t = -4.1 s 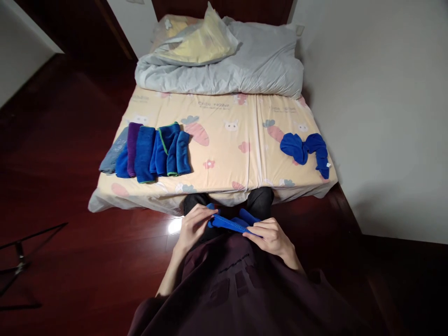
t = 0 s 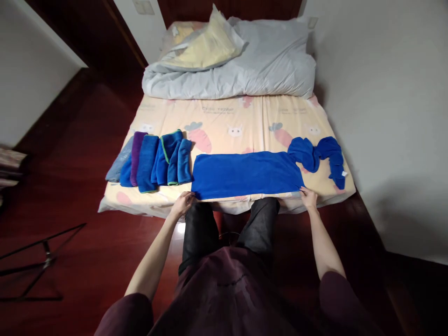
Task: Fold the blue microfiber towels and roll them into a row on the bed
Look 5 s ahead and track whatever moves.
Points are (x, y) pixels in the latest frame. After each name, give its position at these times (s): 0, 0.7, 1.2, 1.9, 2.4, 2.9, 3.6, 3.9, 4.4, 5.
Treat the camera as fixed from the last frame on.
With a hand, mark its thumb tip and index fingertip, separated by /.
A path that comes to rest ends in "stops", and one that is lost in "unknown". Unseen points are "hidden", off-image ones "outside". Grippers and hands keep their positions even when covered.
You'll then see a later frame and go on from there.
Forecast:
crumpled blue microfiber towel: (318, 154) (318, 154) (318, 154) (320, 150) (323, 147) stops
left hand: (193, 197)/(196, 196) (191, 197)/(193, 198) (189, 182)/(193, 175) (215, 181)/(215, 169) (215, 181)/(215, 169) (215, 181)/(215, 169) (203, 163)/(204, 160) (199, 156)/(199, 156) (200, 149)/(199, 147) (207, 157)/(203, 149)
right hand: (301, 191)/(298, 190) (303, 198)/(298, 194) (302, 198)/(298, 194) (300, 158)/(299, 154) (300, 151)/(301, 150) unknown

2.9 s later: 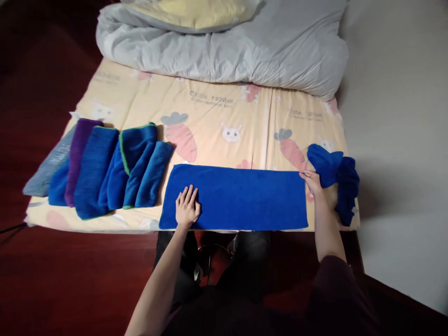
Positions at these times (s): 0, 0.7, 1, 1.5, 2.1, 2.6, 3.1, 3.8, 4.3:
left hand: (197, 203)/(198, 188) (181, 178)/(185, 172) (178, 165)/(178, 164) (180, 156)/(178, 152) (188, 168)/(185, 156) (189, 171)/(187, 157) (189, 171)/(188, 156) (190, 171)/(188, 156) (208, 186)/(207, 173)

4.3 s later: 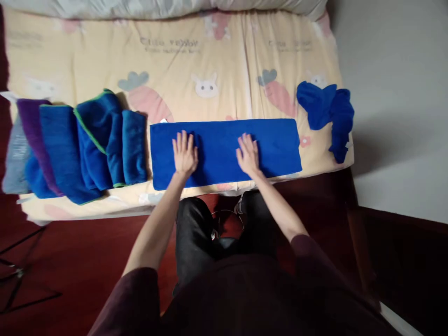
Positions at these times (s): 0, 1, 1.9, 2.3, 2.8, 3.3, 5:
blue microfiber towel: (225, 152) (234, 152) (233, 154) (234, 152) (234, 152) (234, 155) (226, 153)
left hand: (197, 150)/(192, 137) (182, 170)/(173, 158) (186, 177)/(170, 165) (189, 180)/(168, 166) (189, 182)/(169, 167) (179, 178)/(173, 168) (245, 182)/(248, 180)
right hand: (244, 149)/(243, 137) (289, 156)/(296, 148) (277, 172)/(288, 164) (275, 171)/(288, 163) (275, 171)/(288, 162) (271, 172)/(280, 159) (228, 124)/(229, 123)

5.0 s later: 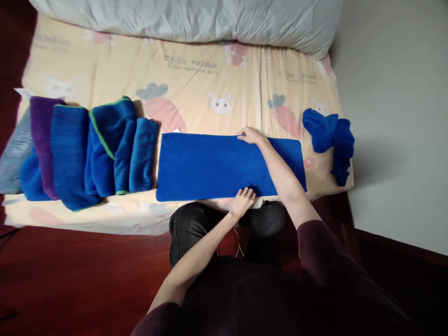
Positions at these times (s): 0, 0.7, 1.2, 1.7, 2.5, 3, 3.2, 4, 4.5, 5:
blue microfiber towel: (232, 167) (247, 162) (270, 166) (296, 213) (283, 204) (286, 226) (274, 215) (236, 185) (217, 122) (219, 155)
left hand: (250, 198)/(252, 196) (249, 204)/(253, 203) (189, 176)/(197, 162) unknown
right hand: (236, 139)/(237, 138) (249, 117)/(253, 117) (409, 90)/(380, 84) outside unknown

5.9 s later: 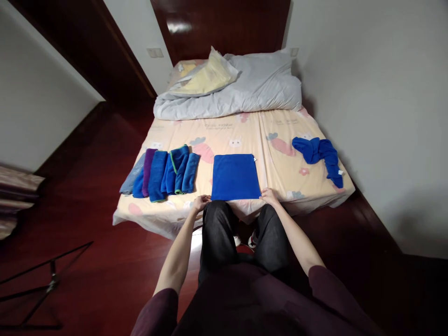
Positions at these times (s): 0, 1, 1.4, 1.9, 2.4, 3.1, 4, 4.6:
left hand: (214, 202)/(210, 199) (213, 200)/(211, 196) (215, 173)/(213, 170) (217, 156)/(217, 155) (218, 157)/(218, 156) (226, 162)/(224, 156) (225, 203)/(220, 190) (211, 199)/(211, 195)
right hand: (258, 199)/(262, 194) (257, 195)/(261, 193) (252, 172)/(256, 171) (249, 156)/(252, 157) unknown

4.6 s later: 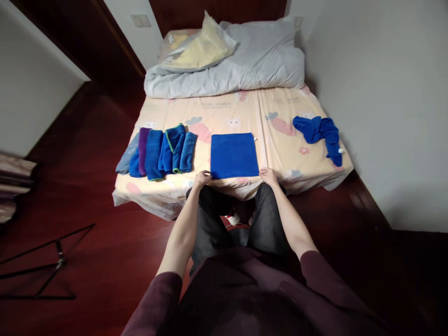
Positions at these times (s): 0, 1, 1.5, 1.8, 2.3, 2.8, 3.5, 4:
right hand: (260, 175)/(259, 172) (258, 176)/(257, 172) (255, 167)/(256, 166) (255, 160)/(257, 162) (250, 165)/(253, 165) (255, 169)/(260, 172) (256, 168)/(260, 170) (259, 166)/(259, 164)

